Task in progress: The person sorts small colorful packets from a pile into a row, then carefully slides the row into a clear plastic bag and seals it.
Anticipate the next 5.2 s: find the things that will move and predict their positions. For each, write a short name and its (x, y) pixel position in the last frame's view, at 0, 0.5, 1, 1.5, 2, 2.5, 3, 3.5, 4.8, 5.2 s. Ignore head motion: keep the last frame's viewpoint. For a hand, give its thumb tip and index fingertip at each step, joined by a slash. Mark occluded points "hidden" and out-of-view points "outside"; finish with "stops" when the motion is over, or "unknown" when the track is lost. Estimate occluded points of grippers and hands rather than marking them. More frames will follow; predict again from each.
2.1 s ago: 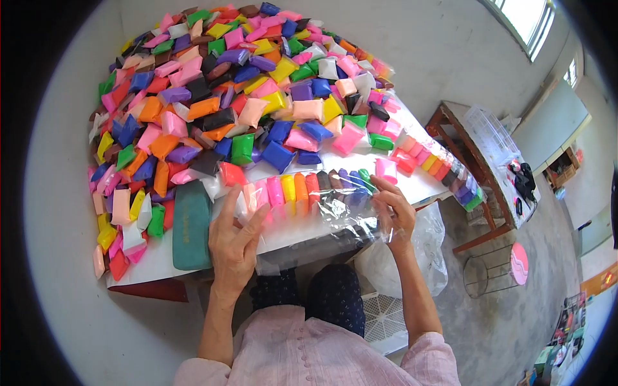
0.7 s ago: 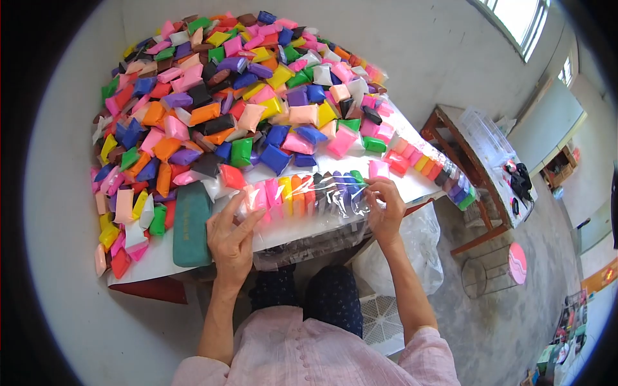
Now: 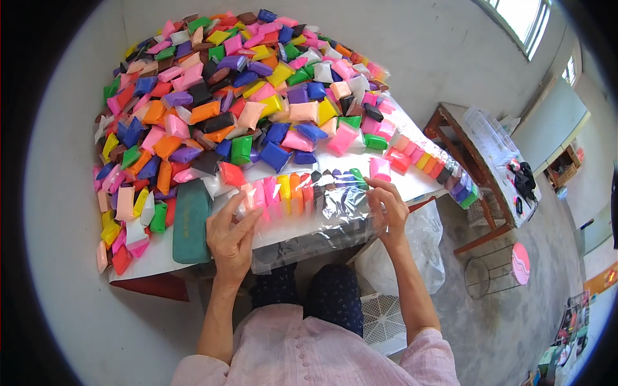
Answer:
clear plastic bag: (311, 222) (307, 221) (312, 214) (317, 209) (312, 204) (309, 203) (303, 200) (306, 179) (311, 180) (305, 182)
left hand: (250, 223)/(259, 209) (239, 235)/(254, 210) (327, 213)/(332, 174) (321, 216)/(329, 178) (294, 218)/(293, 179) (289, 219)/(286, 176) (287, 215)/(284, 174) (289, 192)/(276, 180) (292, 188)/(299, 158) (290, 191)/(299, 162)
right hand: (369, 195)/(371, 189) (371, 201)/(367, 196) (368, 205)/(364, 196) (353, 205)/(357, 167) (345, 212)/(345, 173) (343, 213)/(343, 174) (344, 204)/(340, 173) (337, 170)/(353, 177) (356, 188)/(369, 173) (354, 193)/(370, 147)

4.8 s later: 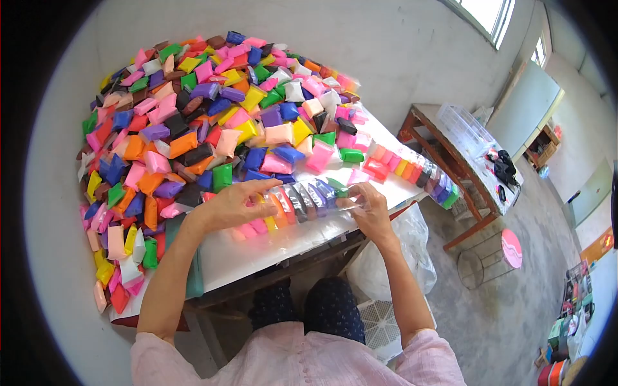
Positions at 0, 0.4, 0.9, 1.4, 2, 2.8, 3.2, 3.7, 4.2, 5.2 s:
left hand: (276, 213)/(279, 182) (274, 216)/(279, 186) (270, 247)/(270, 192) (253, 226)/(255, 198) (261, 221)/(267, 204) (266, 226)/(272, 215) (271, 229)/(280, 218) (270, 232)/(276, 225) (269, 235)/(288, 222) (267, 237)/(271, 226)
right hand: (338, 204)/(349, 188) (336, 210)/(347, 164) (335, 198)/(336, 178) (338, 198)/(341, 181) (344, 197)/(342, 187) (343, 195)/(343, 185) (346, 193)/(350, 184) (350, 192)/(353, 189) (355, 197)/(353, 193) (338, 212)/(350, 193)

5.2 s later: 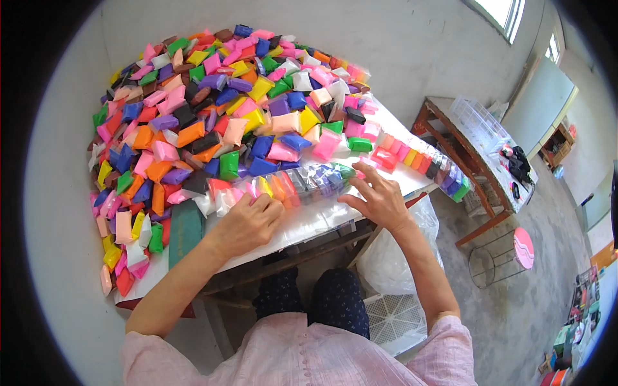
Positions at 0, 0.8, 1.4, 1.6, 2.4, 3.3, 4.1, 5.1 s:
clear plastic bag: (290, 185) (296, 183) (293, 187) (289, 188) (281, 191) (290, 181) (286, 185) (276, 188)
left hand: (270, 224)/(273, 212) (273, 218)/(282, 198) (264, 213)/(262, 173) (260, 214)/(260, 170) (257, 213)/(251, 160) (239, 211)/(231, 190) (253, 206)/(235, 186) (252, 209)/(233, 183)
right hand: (343, 200)/(355, 181) (335, 194)/(341, 160) (346, 195)/(345, 162) (349, 196)/(346, 161) (317, 203)/(312, 162) (257, 215)/(252, 206) (256, 211)/(252, 203) (282, 177)/(280, 171)

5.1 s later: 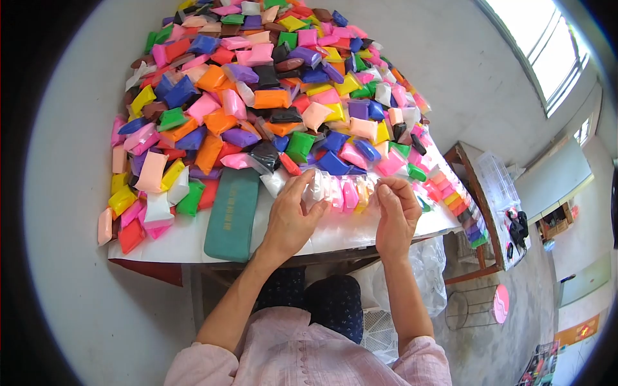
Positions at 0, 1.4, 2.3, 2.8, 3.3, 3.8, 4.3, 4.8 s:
clear plastic bag: (365, 194) (372, 194) (375, 196) (368, 197) (369, 203) (369, 208) (369, 208) (370, 204)
row of colorful packets: (366, 196) (376, 195) (380, 194) (371, 197) (371, 203) stops
left hand: (325, 204)/(311, 170) (322, 200)/(327, 193) (315, 191)/(316, 171) (320, 213)/(311, 174) (322, 223)/(319, 185) (321, 222)/(321, 211) (324, 216)/(324, 211) (342, 200)/(335, 192)
right hand: (382, 187)/(380, 181) (335, 216)/(337, 207) (364, 221)/(369, 213) (383, 205)/(384, 199) (363, 227)/(370, 216) (369, 237)/(374, 231) (378, 234)/(383, 231) (391, 209)/(391, 199)

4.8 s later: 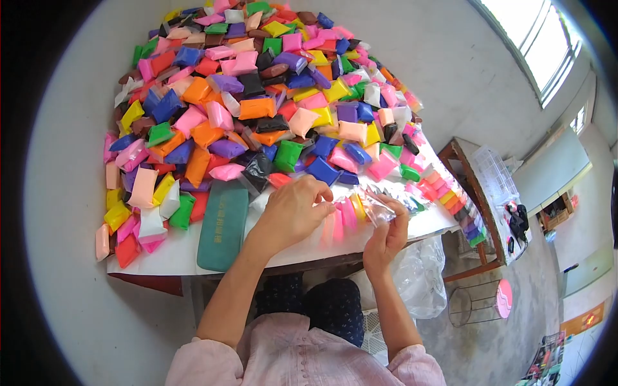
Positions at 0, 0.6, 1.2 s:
left hand: (331, 207)/(324, 199) (316, 182)/(310, 184) (303, 187)/(305, 174)
right hand: (381, 214)/(381, 204) (371, 195)/(372, 195) (367, 177)/(371, 182)

